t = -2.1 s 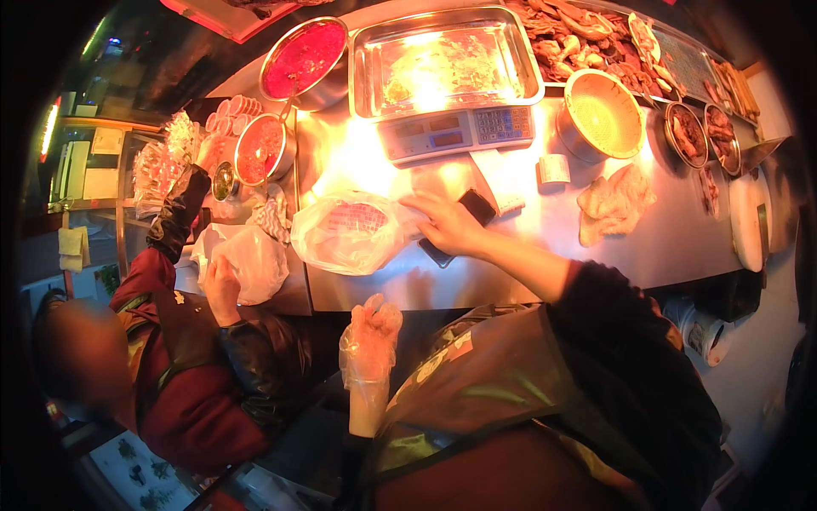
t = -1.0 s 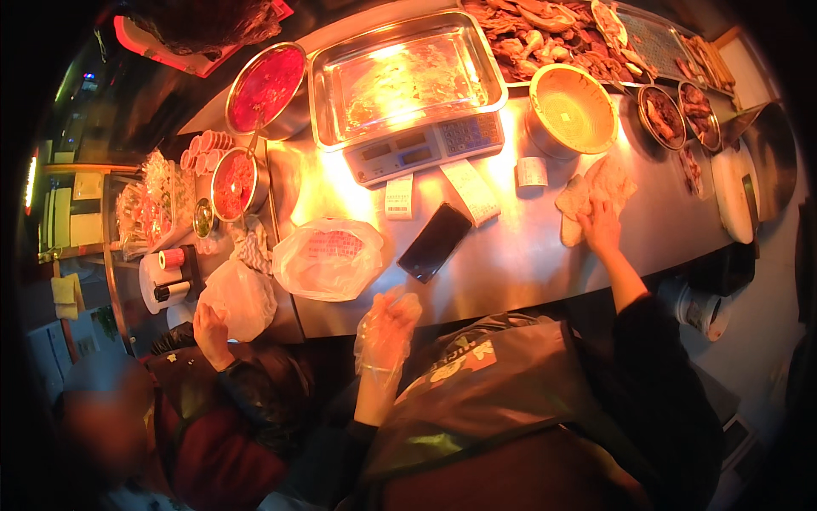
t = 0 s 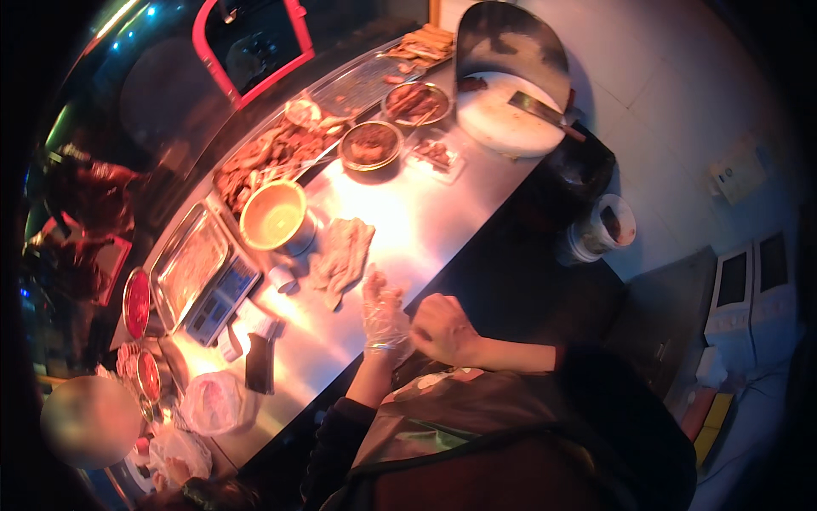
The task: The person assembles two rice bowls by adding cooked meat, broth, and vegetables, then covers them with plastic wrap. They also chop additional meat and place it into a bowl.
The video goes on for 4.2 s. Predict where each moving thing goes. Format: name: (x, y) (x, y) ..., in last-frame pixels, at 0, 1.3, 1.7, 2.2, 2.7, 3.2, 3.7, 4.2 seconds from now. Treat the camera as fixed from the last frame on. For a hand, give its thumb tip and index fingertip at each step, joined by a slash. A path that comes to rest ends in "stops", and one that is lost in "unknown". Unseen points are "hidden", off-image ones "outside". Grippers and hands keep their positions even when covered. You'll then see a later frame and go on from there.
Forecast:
white microwave door: hidden (731, 271) (731, 271) (731, 271) (731, 271) (733, 265) (736, 229) (736, 229)
left hand: (394, 291)/(375, 271) (488, 120)/(502, 127) (453, 127)/(454, 132) (597, 217)/(598, 222) (697, 295)/(693, 296) (698, 296)/(700, 290) (694, 294)/(687, 300) (712, 294)/(710, 299)
right hand: (417, 334)/(422, 330) (571, 145)/(567, 146) (581, 214)/(582, 215) (609, 351)/(605, 356) (608, 400)/(601, 400) (624, 378)/(618, 377) (643, 363)/(637, 367) (633, 364)/(628, 366)

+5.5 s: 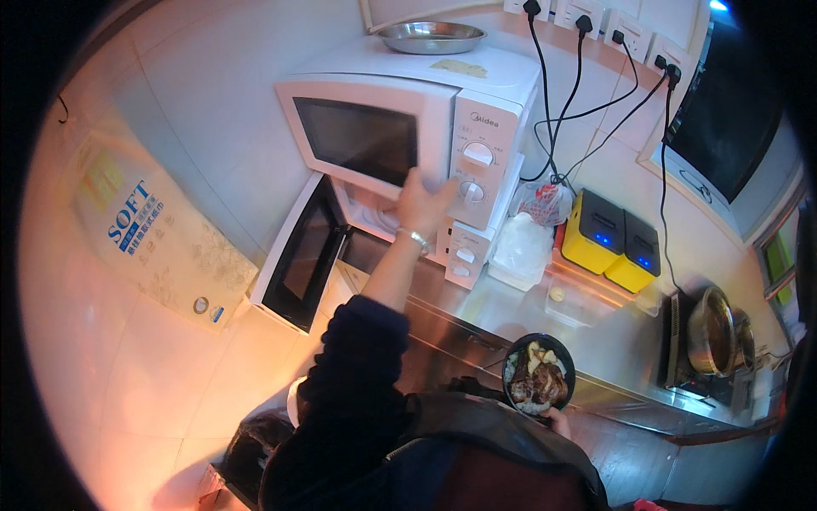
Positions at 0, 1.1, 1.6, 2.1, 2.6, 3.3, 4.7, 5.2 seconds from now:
white microwave door: (361, 141) (459, 207) stops
black bowl of rice and dark meat: (537, 374) (538, 371) (570, 389) (648, 441) (719, 444) (751, 369) stops
black bowl of rice, sliced meat and greens: hidden (367, 152) (491, 244) (618, 363) (712, 402) (731, 358) stops
long metal ladle: hidden hidden (765, 325) (765, 325) (765, 325) (765, 325) (780, 318) (773, 349)
left hand: (448, 184)/(425, 179) (372, 157)/(359, 139) (370, 200)/(355, 189) (594, 370)/(593, 367) (705, 395)/(704, 390) (723, 366)/(717, 357) (712, 388)/(709, 384) (715, 387)/(710, 384)
right hand: (545, 410)/(533, 400) (529, 403)/(525, 392) (556, 416)/(547, 409) (630, 466)/(628, 456) (698, 467)/(696, 457) (749, 386)/(743, 383) (788, 313)/(784, 314) (783, 350)/(779, 350)

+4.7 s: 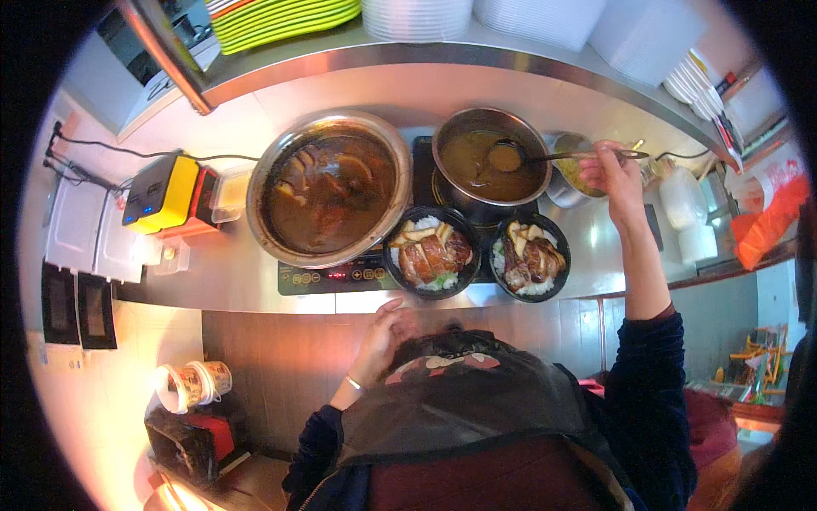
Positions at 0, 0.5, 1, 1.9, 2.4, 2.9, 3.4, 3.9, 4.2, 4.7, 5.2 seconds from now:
long metal ladle: (555, 156) (518, 243) (511, 243) (539, 183) (575, 197) (602, 273) (619, 279) (595, 200) (547, 180) (603, 234) (618, 285)
left hand: (397, 310)/(400, 300) (402, 308)/(404, 299) (384, 316)/(389, 308) (381, 317)/(385, 309) (381, 316)/(386, 308) (398, 308)/(403, 303) (401, 307)/(405, 302) (390, 311)/(394, 304) (377, 322)/(380, 314) (390, 315)/(395, 309) (408, 310)/(413, 305)
right hand: (602, 140)/(594, 142) (585, 235)/(577, 233) (554, 255)/(550, 244) (557, 195)/(554, 189) (633, 216)/(627, 212) (635, 295)/(630, 289) (637, 315)/(636, 307) (613, 238)/(609, 225) (570, 192)/(566, 188) (656, 262)/(646, 255) (645, 316)/(641, 309)

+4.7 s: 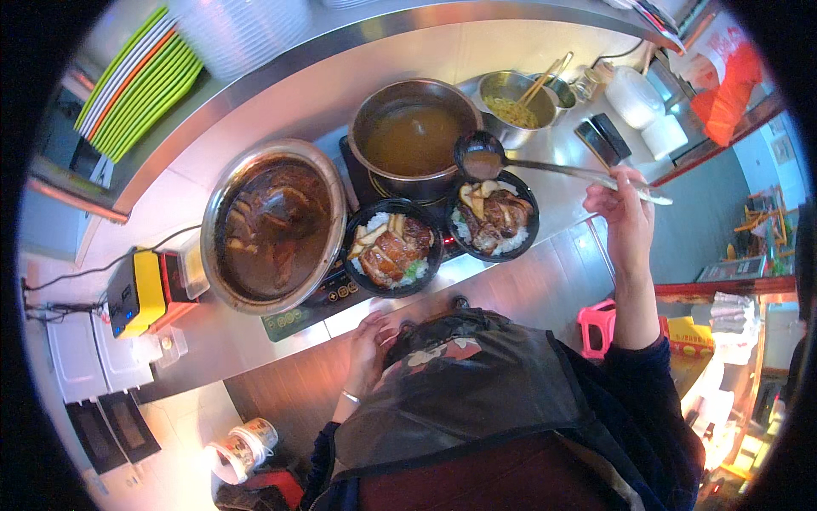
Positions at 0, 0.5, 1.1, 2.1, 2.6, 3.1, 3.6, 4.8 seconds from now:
long metal ladle: (551, 167) (589, 214) (560, 224) (313, 201) (350, 178) (445, 210) (436, 198) (342, 196)
left hand: (378, 321)/(381, 314) (393, 310)/(396, 304) (381, 319)/(384, 312) (348, 355)/(351, 347) (353, 346)/(356, 338) (364, 331)/(367, 323) (360, 334)/(363, 324) (353, 348)/(354, 340)
right hand: (623, 175)/(609, 171) (632, 235)/(625, 228) (602, 249)/(594, 244) (329, 188)/(326, 187) (395, 141)/(391, 141) (499, 183)/(492, 182) (490, 192)/(481, 188) (370, 170)/(369, 169)

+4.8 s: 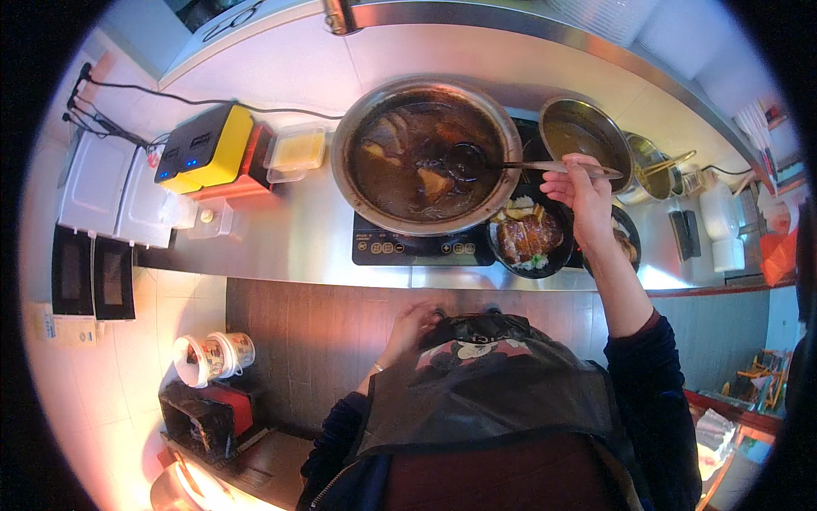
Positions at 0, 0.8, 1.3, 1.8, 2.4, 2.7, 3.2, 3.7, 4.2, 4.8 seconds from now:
long metal ladle: (526, 165) (609, 182) (674, 266) (662, 257) (673, 249) (588, 194) (443, 221) stops
left hand: (425, 307)/(427, 300) (447, 300)/(447, 294) (468, 297)/(468, 292) (466, 298)/(465, 291) (457, 302)/(458, 296) (446, 304)/(447, 300) (441, 308)/(444, 302) (464, 301)/(464, 296) (512, 347)/(504, 340) (505, 349)/(498, 345)
right hand: (572, 159)/(563, 157) (668, 200)/(656, 193) (712, 293)/(706, 286) (693, 283)/(687, 277) (690, 294)/(687, 282) (626, 249)/(622, 235) (501, 280)/(494, 250) (686, 212)/(680, 210) (649, 162)/(649, 167) (658, 157)/(650, 167)

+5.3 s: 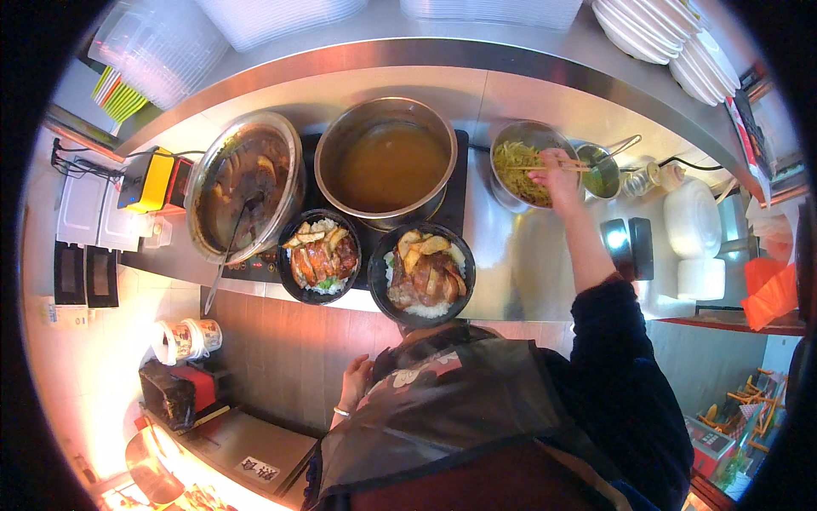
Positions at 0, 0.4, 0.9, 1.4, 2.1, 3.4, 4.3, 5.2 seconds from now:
pair of wooden chopsticks: (546, 166) (563, 169) (567, 177) (566, 172) (485, 256) (562, 172) (593, 168) (333, 270)
right hand: (551, 147)/(544, 155) (577, 154)/(566, 161) (568, 160)/(562, 167) (588, 156)/(575, 164) (503, 237)/(497, 246) (569, 150)/(559, 158) (623, 161)/(608, 165) (366, 244)/(363, 255)

